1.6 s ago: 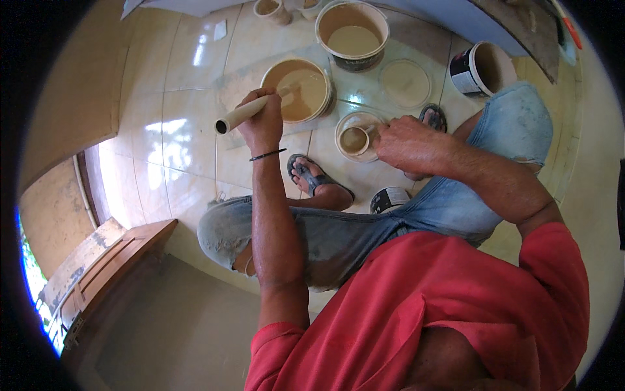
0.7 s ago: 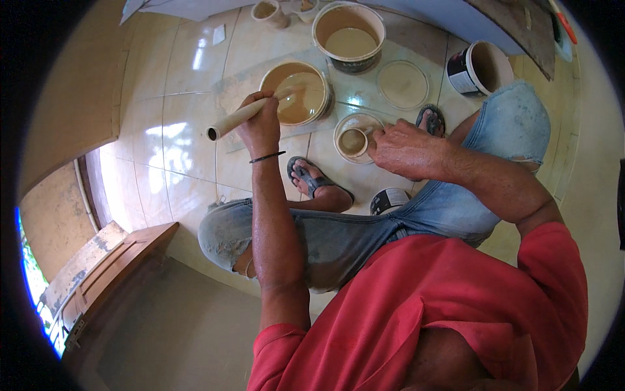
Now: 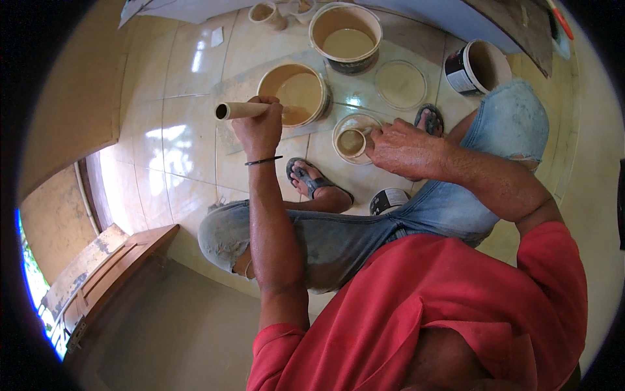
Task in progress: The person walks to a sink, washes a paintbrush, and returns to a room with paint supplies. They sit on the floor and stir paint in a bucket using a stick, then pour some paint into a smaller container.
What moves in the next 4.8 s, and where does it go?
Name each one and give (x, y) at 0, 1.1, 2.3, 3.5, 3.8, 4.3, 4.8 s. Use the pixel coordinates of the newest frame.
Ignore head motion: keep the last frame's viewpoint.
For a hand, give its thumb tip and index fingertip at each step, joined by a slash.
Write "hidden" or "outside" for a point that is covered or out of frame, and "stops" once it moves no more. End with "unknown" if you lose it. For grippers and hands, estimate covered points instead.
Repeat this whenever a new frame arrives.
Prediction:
white PVC stirring pipe: (253, 110) (247, 107) (325, 72) (294, 66) (284, 101) (290, 88) (288, 95)
left hand: (274, 104)/(272, 100) (277, 102)/(277, 99) (180, 108)/(170, 102) (149, 129)/(165, 123) (155, 126)/(166, 120) (151, 135)/(166, 131) (157, 135)/(168, 130)
right hand: (393, 156)/(383, 147) (391, 158)/(383, 150) (310, 91)/(316, 86) (286, 93)/(293, 86) (275, 112)/(274, 105) (279, 105)/(281, 101) (279, 114)/(282, 107)

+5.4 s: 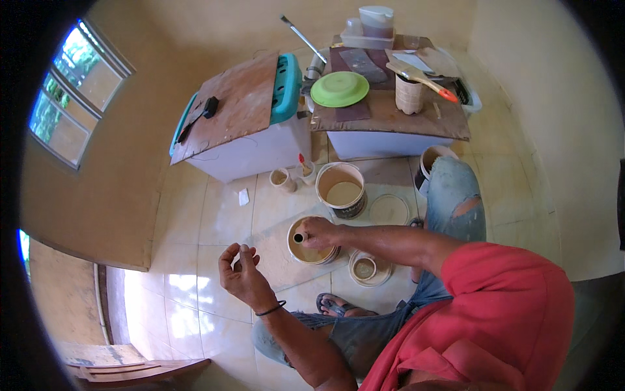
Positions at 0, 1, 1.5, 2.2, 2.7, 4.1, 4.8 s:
white PVC stirring pipe: (304, 238) (301, 238) (299, 236) (296, 244) (293, 244) (302, 233) (302, 223)

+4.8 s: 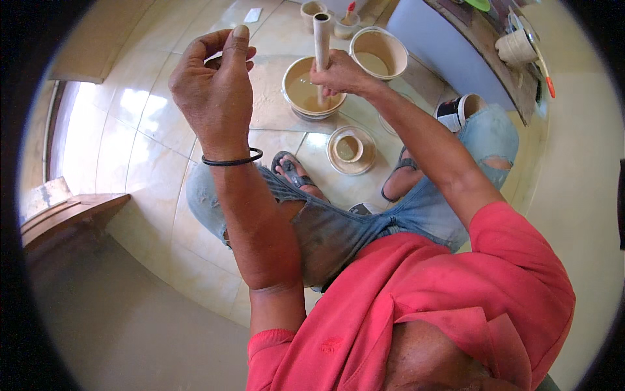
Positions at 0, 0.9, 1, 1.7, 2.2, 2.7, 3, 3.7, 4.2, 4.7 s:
white PVC stirring pipe: (322, 60) (331, 60) (332, 62) (355, 61) (367, 73) (365, 67) (370, 68) (369, 67) (358, 68) (348, 70)
left hand: (242, 29)/(238, 34) (243, 34)/(234, 39) (248, 31)/(239, 34) (246, 29)/(238, 34) (257, 24)/(251, 30) (257, 28)/(250, 33) (257, 29)/(249, 34) (256, 36)/(249, 41) (260, 33)/(254, 40) (263, 35)/(259, 41)
right hand: (313, 78)/(317, 79) (322, 75)/(325, 77) (317, 74)/(318, 75) (337, 68)/(339, 69) (348, 71)/(349, 72) (345, 67)/(345, 69) (348, 67)/(349, 69) (347, 68)/(347, 70) (338, 73)/(340, 76) (331, 77)/(335, 81)

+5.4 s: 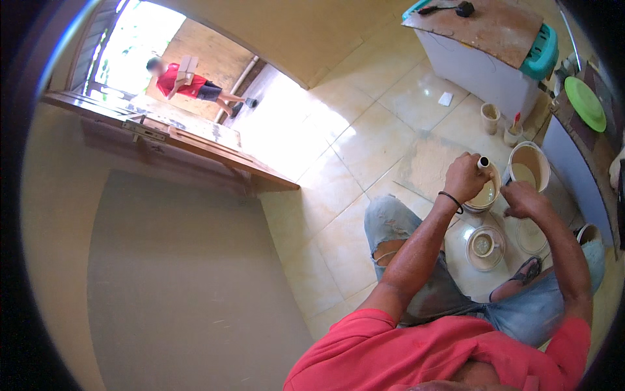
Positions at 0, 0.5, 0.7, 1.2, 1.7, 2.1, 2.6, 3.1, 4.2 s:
white PVC stirring pipe: (480, 173) (468, 166) (461, 160) (462, 157) (462, 156) (471, 154) (473, 155) (475, 159) (473, 149)
left hand: (490, 176)/(480, 167) (475, 170)/(465, 167) (469, 166)/(461, 168) (471, 160)/(469, 158) (473, 161)/(472, 157) (482, 162)/(476, 159) (487, 165)/(481, 163) (483, 165)/(477, 160) (485, 159)/(479, 153)
right hand: (506, 216)/(509, 196) (513, 262)/(512, 253) (507, 259)/(507, 252) (510, 249)/(510, 247) (511, 249)/(510, 247) (509, 249)/(508, 246) (509, 252)/(508, 249) (509, 252)/(509, 249) (513, 254)/(513, 250)

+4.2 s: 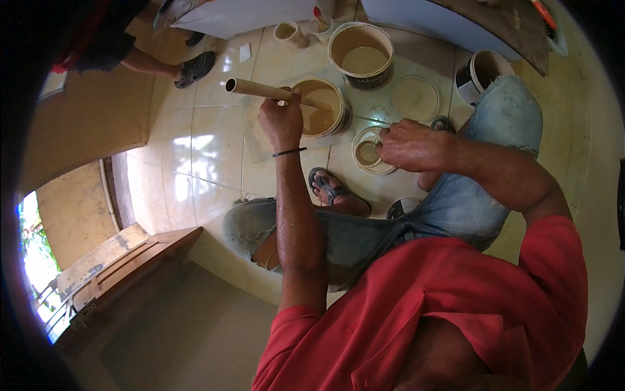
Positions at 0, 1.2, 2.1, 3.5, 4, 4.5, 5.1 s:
white PVC stirring pipe: (276, 94) (275, 93) (278, 96) (276, 108) (276, 106) (276, 105) (270, 105)
left hand: (296, 91)/(287, 90) (266, 79)/(256, 82) (291, 89)/(284, 92) (298, 102)/(297, 101) (299, 102)/(297, 100) (300, 105)/(299, 105) (294, 106)/(291, 106)

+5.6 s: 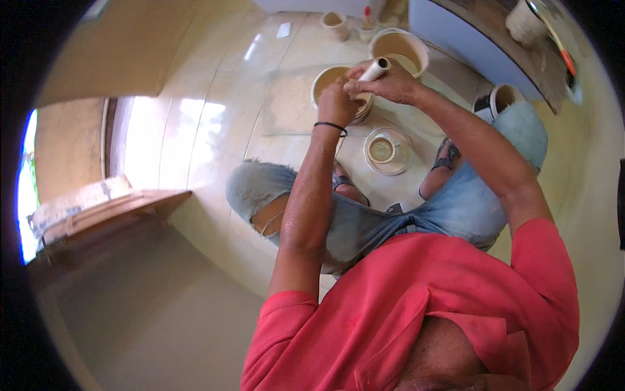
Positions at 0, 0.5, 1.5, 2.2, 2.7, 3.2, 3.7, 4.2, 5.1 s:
white PVC stirring pipe: (365, 80) (360, 81) (370, 77) (356, 71) (363, 69) (359, 76) (359, 57) stops
left hand: (360, 99)/(348, 87) (314, 233)/(314, 235) (306, 241)/(318, 234) (249, 265)/(259, 230) (251, 159)/(259, 101) (168, 160)/(158, 141) (296, 89)/(288, 75) (292, 84)/(283, 68) (291, 83)/(281, 69)
right hand: (354, 87)/(361, 79) (345, 92)/(350, 90) (356, 83)/(357, 84) (348, 84)/(352, 82) (355, 81)/(360, 78) (348, 83)/(352, 78) (350, 72)/(352, 70) stops

